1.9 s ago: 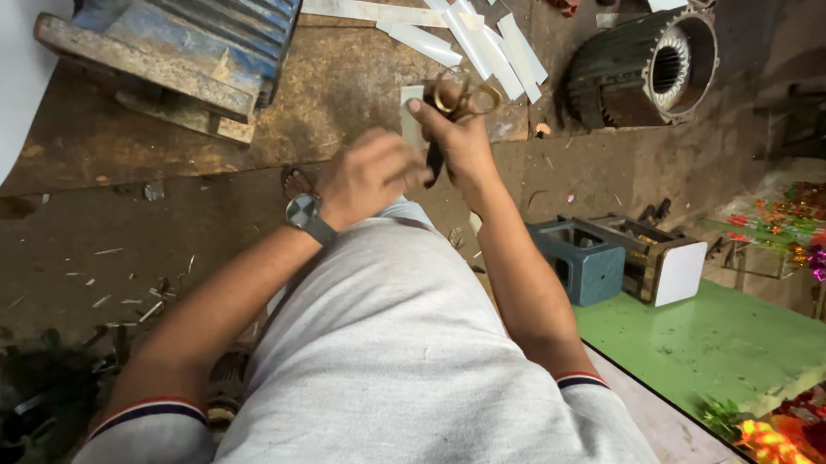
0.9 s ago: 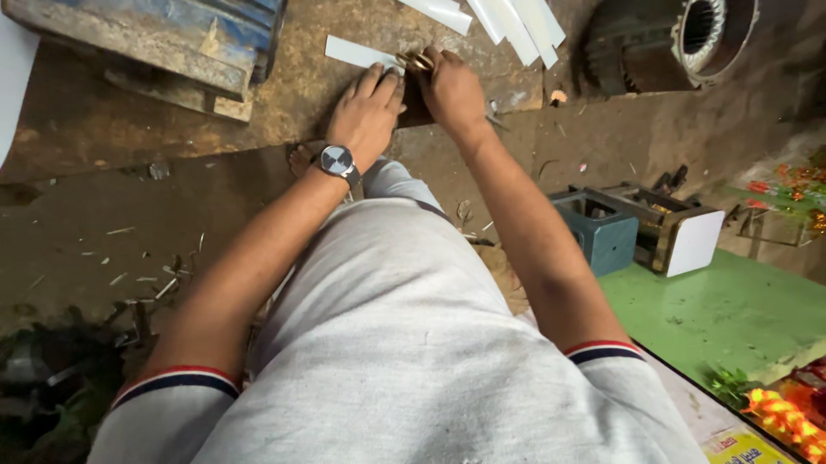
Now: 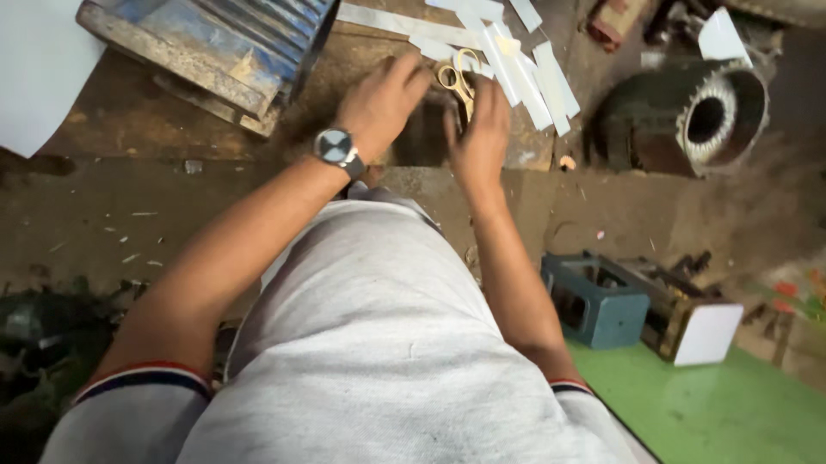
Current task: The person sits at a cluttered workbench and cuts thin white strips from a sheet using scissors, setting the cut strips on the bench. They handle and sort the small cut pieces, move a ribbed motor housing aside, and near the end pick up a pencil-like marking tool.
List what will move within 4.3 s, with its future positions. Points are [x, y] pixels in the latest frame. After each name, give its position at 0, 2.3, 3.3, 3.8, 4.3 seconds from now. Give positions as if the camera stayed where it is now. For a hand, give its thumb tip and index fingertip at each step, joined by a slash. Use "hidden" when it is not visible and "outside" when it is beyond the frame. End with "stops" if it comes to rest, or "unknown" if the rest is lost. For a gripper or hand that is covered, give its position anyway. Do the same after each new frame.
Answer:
blue ribbed motor housing: [219, 45] [246, 55] [312, 19] [316, 21] [278, 36]
left hand: [416, 92]/[428, 78] [223, 123]/[195, 50] [161, 29]/[150, 22] [237, 71]/[234, 57] [213, 64]/[189, 0]
right hand: [448, 104]/[474, 69] [295, 73]/[306, 65] [434, 20]/[415, 25] [444, 28]/[429, 31] [381, 89]/[386, 84]

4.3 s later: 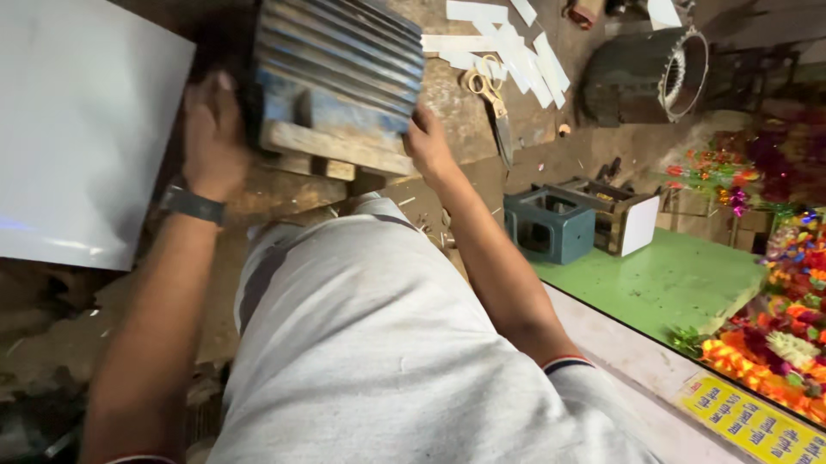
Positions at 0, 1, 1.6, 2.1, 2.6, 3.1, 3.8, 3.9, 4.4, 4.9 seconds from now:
brass-handled scissors: [493, 106] [493, 106] [493, 106] [493, 106] [493, 106] [493, 106] [493, 106] [493, 106] [493, 106] [499, 88]
blue ribbed motor housing: [338, 80] [351, 105] stops
white insulation strip: hidden [464, 159] [471, 174] [473, 174] [458, 149] [467, 147] [464, 145] [453, 177] [474, 156] [405, 103]
left hand: [249, 115]/[230, 59] [460, 164]/[454, 151] [458, 171]/[460, 166] [478, 158]/[464, 147] [461, 168]/[458, 139] [459, 159]/[458, 138] [459, 148]/[454, 133] [464, 153]/[456, 134] [477, 152]/[468, 138] [441, 127]/[438, 120]
right hand: [408, 101]/[402, 93] [466, 156]/[470, 151] [484, 178]/[491, 170] [485, 148]/[485, 143] [469, 148]/[475, 140] [482, 143]/[487, 132] [473, 143]/[478, 136] [472, 140]/[477, 135] [485, 155]/[491, 153] [480, 97]/[496, 63]

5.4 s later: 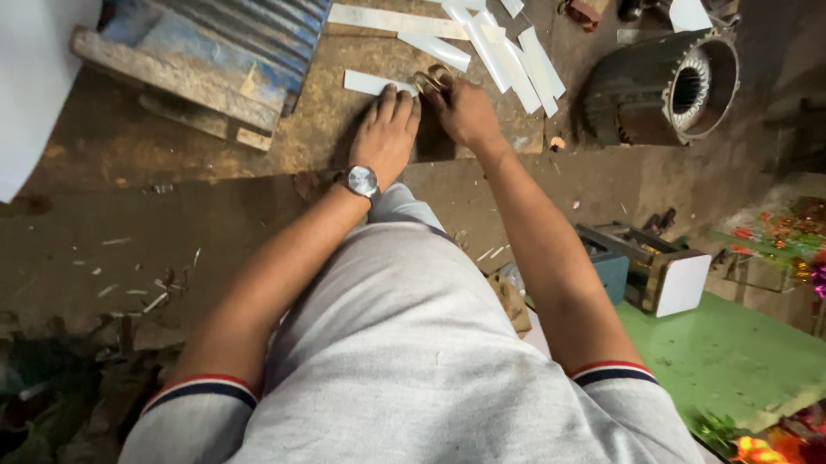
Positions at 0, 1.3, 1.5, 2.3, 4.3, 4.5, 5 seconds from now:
brass-handled scissors: [441, 90] [483, 135] [473, 126] [445, 127] [468, 90] stops
blue ribbed motor housing: [213, 54] [213, 54] [213, 54] [213, 54] [267, 51] [269, 47] [269, 43]
white insulation strip: [378, 85] [434, 117] [442, 91] [388, 99] hidden hidden [284, 92]
left hand: [408, 128]/[414, 96] [437, 122]/[425, 105] [429, 99]/[430, 90] [404, 149]/[409, 126] [181, 19]/outside [188, 26]/[189, 16] [197, 21]/[200, 12]
right hand: [426, 97]/[434, 81] [445, 121]/[452, 118] [447, 111]/[467, 98] [441, 110]/[441, 97] [268, 82]/[269, 71] [278, 85]/[278, 71] [274, 93]/[276, 80]

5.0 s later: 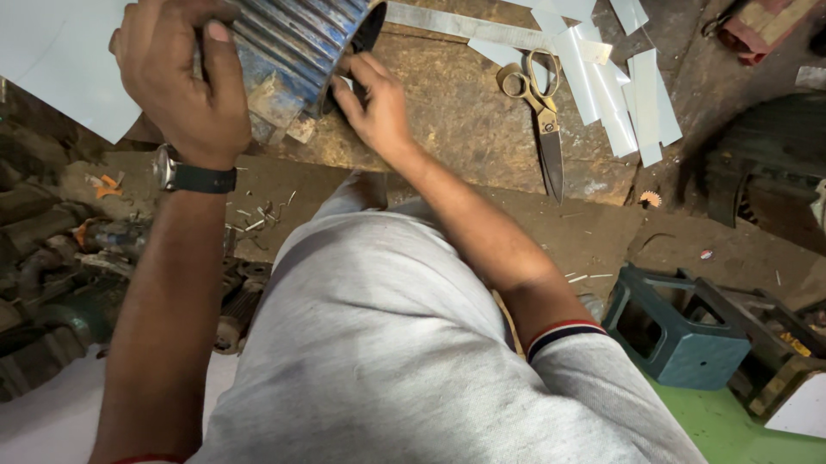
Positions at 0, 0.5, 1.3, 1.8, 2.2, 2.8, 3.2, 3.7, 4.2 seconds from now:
blue ribbed motor housing: [290, 52] [286, 47] [290, 52] [287, 58] [289, 59] [280, 58] [282, 68] [339, 26] [414, 10]
left hand: [215, 28]/[226, 18] [213, 34]/[225, 21] [214, 31]/[228, 33] [210, 33]/[213, 29] [211, 33]/[210, 30] [250, 65]/[238, 35] [268, 129]/[232, 57] [160, 37]/[169, 30] [291, 54]/[293, 45]
right hand: [336, 83]/[341, 71] [333, 94]/[340, 70] [331, 73]/[344, 61] [338, 79]/[348, 75] [337, 80]/[353, 73] [332, 75]/[347, 73] [365, 46]/[359, 58] [467, 8]/[452, 19] [533, 10]/[524, 6]

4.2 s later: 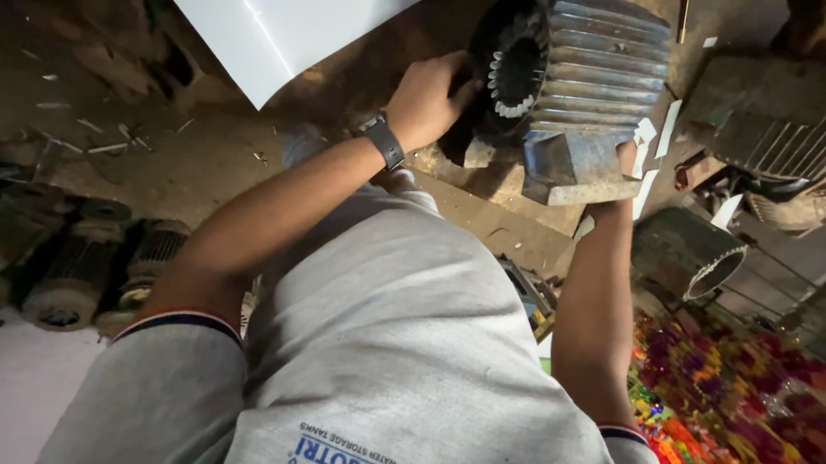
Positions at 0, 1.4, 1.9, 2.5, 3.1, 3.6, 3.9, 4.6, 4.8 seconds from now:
blue ribbed motor housing: [574, 93] [507, 74] [567, 109] stops
white insulation strip: hidden [598, 149] [559, 154] [578, 206] [587, 219] [596, 230] [557, 246] [554, 225] [556, 232]
white insulation strip: hidden [614, 164] [603, 185] stops
steel ruler: hidden [582, 115] [565, 121] [584, 143] stops
left hand: [478, 83]/[473, 69] [450, 17]/outside [507, 203]/[503, 191] [560, 205]/[572, 186] [569, 216]/[581, 206] [585, 225]/[592, 209] [582, 243]/[581, 223] [553, 226]/[564, 206] [538, 244]/[572, 220]
right hand: [621, 122]/[605, 108] [570, 145]/[589, 133] [525, 175]/[556, 151] [577, 204]/[586, 192] [589, 242]/[596, 239] [599, 230]/[602, 227] [587, 240]/[592, 237] [568, 235]/[574, 220] [579, 230]/[586, 222]

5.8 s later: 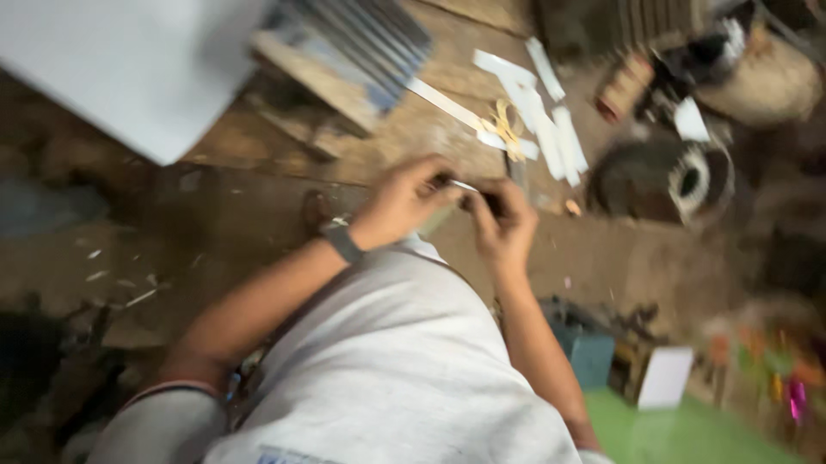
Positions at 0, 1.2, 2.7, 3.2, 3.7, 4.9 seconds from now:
brass-handled scissors: [511, 142] [488, 192] [473, 186] [484, 195] [519, 194] [474, 185]
white insulation strip: [461, 186] [425, 147] [429, 146] [458, 140] [480, 174] [424, 147]
left hand: [455, 191]/[455, 172] [435, 185]/[448, 170] [432, 191]/[447, 174] [453, 185]/[469, 182] [479, 168]/[475, 156] [433, 188]/[443, 174]
right hand: [472, 193]/[472, 190] [465, 183]/[477, 162] [462, 180]/[464, 167] [470, 164]/[463, 173] [481, 182]/[488, 179] [464, 175]/[463, 161]

